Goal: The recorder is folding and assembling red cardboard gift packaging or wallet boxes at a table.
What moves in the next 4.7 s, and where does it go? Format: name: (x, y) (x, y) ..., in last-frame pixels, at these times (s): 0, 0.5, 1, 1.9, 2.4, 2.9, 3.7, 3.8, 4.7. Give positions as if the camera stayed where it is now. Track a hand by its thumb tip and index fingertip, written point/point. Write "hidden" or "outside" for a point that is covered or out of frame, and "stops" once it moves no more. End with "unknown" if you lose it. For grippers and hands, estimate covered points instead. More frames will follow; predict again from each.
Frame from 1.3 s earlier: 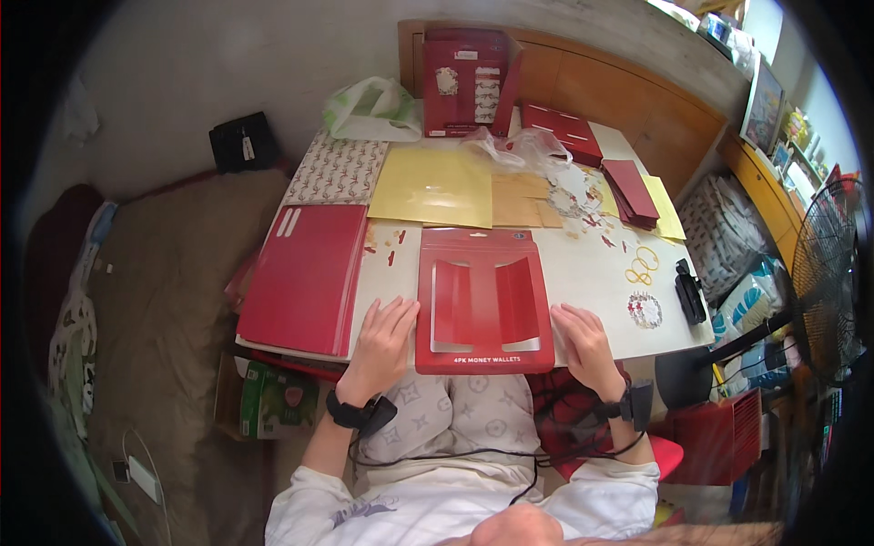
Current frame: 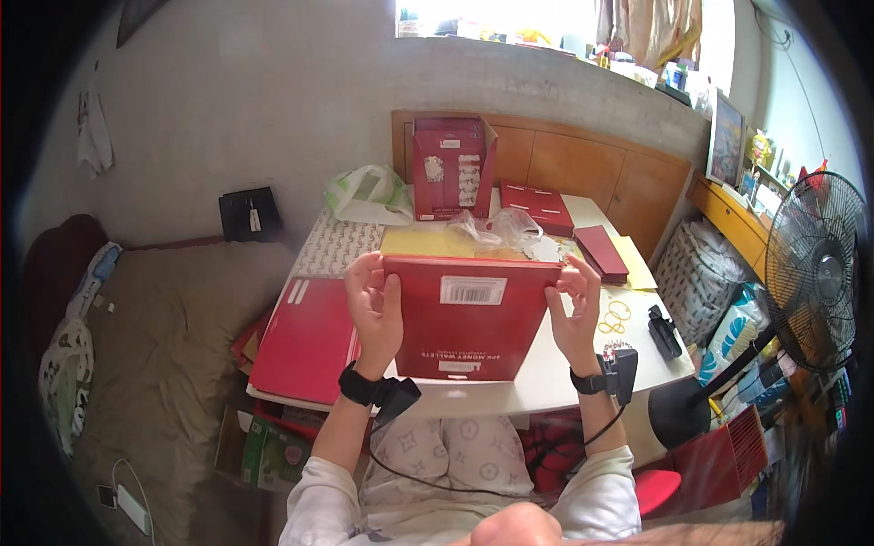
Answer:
red cardboard money wallet package: (467, 318) (469, 323) (467, 333) (469, 335) (470, 338) (473, 342) (471, 340) (472, 340) (469, 333)
left hand: (394, 274)/(378, 251) (389, 278)/(376, 272) (397, 294)/(382, 273) (388, 292)/(394, 284) (385, 297)/(390, 294) (388, 299)/(394, 292) (390, 296)/(399, 307) (399, 304)/(400, 308) (414, 300)/(409, 284)
right hand: (544, 289)/(563, 258) (554, 284)/(567, 269) (557, 289)/(554, 263) (571, 301)/(559, 279) (562, 299)/(550, 286) (562, 303)/(552, 296) (552, 319)/(541, 314) (543, 323)/(541, 314) (541, 308)/(548, 282)

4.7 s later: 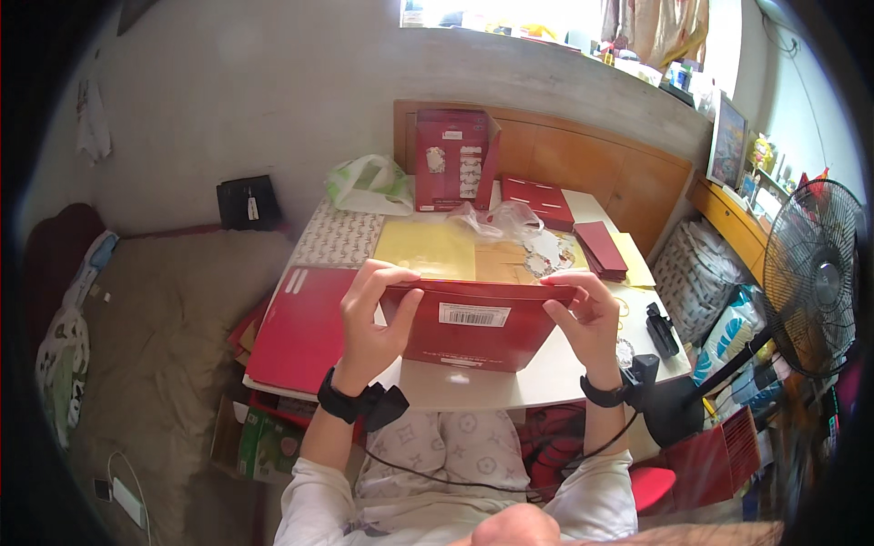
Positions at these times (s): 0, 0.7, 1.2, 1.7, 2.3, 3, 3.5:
red cardboard money wallet package: (471, 325) (469, 322) (468, 321) (465, 313) (469, 313) (493, 318) (547, 328)
left hand: (416, 290)/(412, 274) (414, 287)/(408, 280) (409, 285)/(405, 278) (417, 280)/(410, 260) (413, 280)/(413, 267) (425, 323)/(426, 311) (434, 337)/(432, 322)
right hand: (543, 302)/(551, 276) (542, 308)/(543, 288) (545, 307)/(551, 280) (540, 302)/(551, 283) (547, 300)/(554, 291) (550, 361)/(549, 358) (533, 388)/(532, 383)

